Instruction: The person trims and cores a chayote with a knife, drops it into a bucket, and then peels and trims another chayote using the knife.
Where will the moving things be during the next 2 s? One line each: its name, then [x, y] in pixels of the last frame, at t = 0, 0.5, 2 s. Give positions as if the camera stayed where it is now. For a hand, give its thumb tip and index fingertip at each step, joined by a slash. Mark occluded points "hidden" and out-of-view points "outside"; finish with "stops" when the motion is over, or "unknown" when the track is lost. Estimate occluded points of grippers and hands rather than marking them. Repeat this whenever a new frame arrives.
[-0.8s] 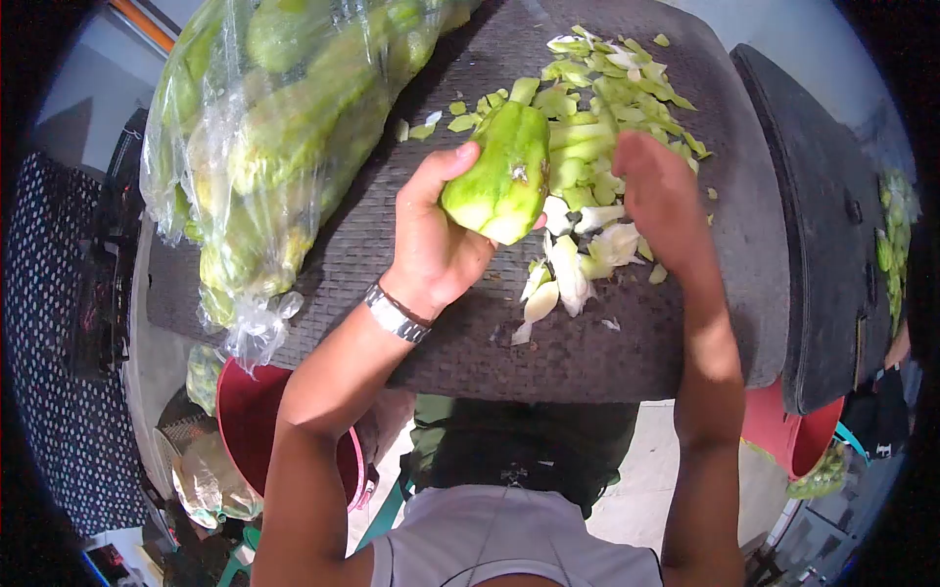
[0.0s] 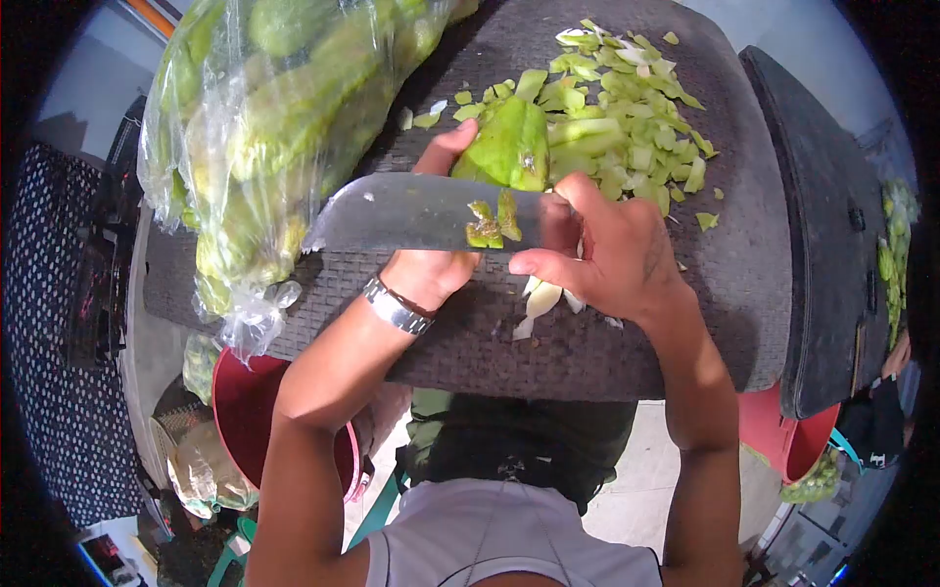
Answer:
large steel knife: [455, 216] [584, 77] [454, 171]
right hand: [514, 266]/[570, 222] [612, 139]/[638, 167] [530, 235]/[580, 214]

